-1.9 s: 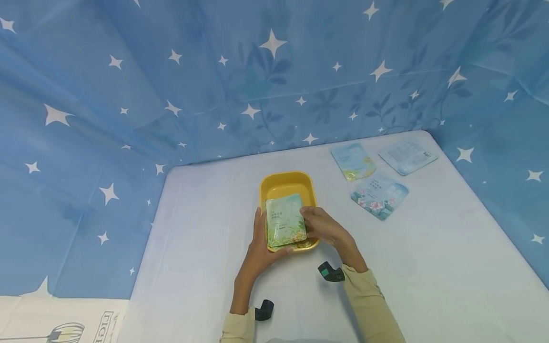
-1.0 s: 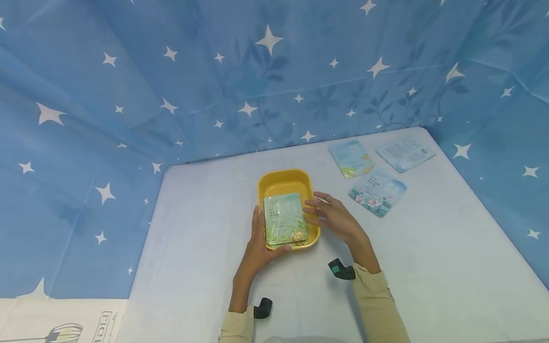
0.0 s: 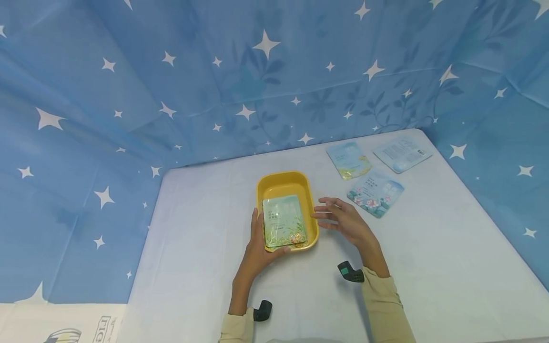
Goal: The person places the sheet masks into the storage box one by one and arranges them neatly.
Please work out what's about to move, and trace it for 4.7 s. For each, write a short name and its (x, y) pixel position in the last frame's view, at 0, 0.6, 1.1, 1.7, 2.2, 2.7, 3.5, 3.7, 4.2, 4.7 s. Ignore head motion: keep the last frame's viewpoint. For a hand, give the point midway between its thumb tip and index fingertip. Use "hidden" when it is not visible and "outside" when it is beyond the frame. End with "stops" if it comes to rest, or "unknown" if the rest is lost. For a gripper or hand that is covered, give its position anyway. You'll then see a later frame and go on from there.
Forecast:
right hand: (326, 203) (378, 195) (401, 195) (406, 192) (406, 191) (402, 190) (400, 193) (398, 193) (400, 190) (404, 195)

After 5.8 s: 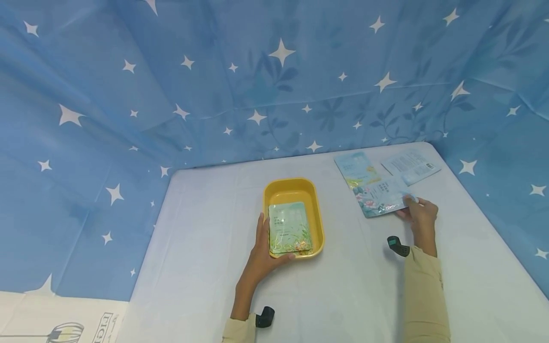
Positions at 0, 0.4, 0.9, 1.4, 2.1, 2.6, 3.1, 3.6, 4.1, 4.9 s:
blue sheet mask packet with pink flowers: (383, 196) (386, 195) (385, 195) (374, 197) (320, 209) (299, 221) (291, 226) stops
right hand: (414, 198) (408, 196) (406, 199) (396, 195) (339, 197) (314, 207) (306, 210) (306, 209) (306, 213) (302, 226)

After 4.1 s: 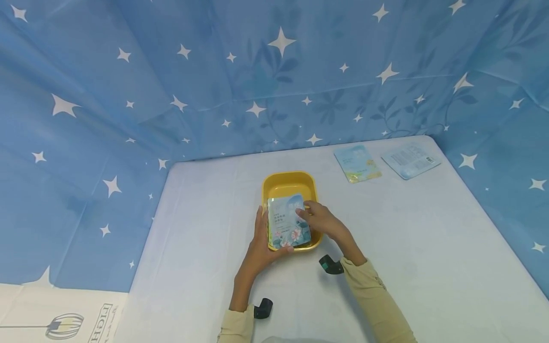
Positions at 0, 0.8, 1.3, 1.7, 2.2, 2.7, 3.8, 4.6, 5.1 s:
right hand: (305, 207) (301, 220) (299, 225) (300, 227) (307, 211) (344, 196) (386, 177) (383, 173) (383, 173)

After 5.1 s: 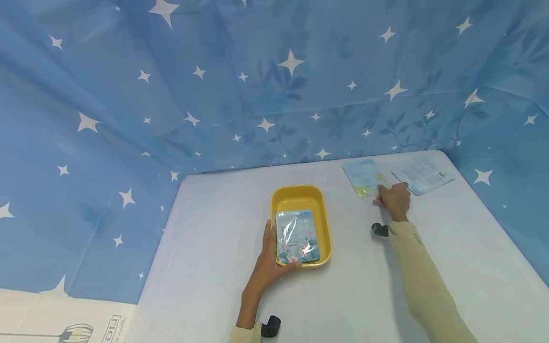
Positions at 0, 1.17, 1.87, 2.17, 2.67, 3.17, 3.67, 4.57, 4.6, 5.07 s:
blue and yellow sheet mask packet: (366, 178) (366, 179) (365, 190) (367, 193) (365, 198) (359, 202) (340, 209) (302, 230) (302, 231) (297, 234)
right hand: (393, 187) (388, 193) (382, 191) (387, 192) (388, 196) (380, 199) (356, 203) (316, 218) stops

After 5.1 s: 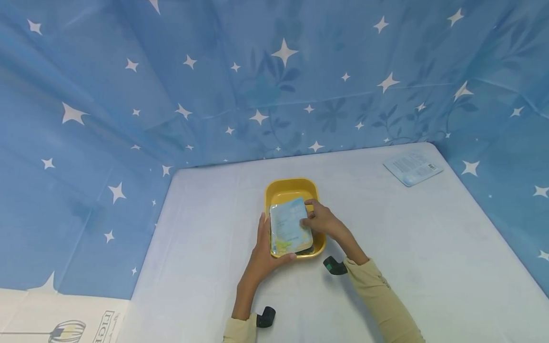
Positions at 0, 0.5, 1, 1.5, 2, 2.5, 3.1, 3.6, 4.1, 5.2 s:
right hand: (307, 212) (307, 220) (312, 227) (309, 232) (309, 232) (312, 226) (330, 208) (387, 194) (402, 185) (416, 179)

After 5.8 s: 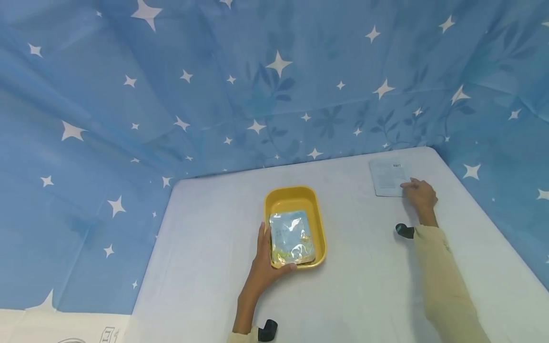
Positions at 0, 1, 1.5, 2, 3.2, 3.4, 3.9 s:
pale blue sheet mask packet with printed text: (390, 177) (381, 185) (383, 188) (378, 196) (301, 229) (300, 231) (292, 238)
right hand: (414, 185) (403, 189) (403, 187) (393, 192) (317, 209) (314, 210) (305, 215)

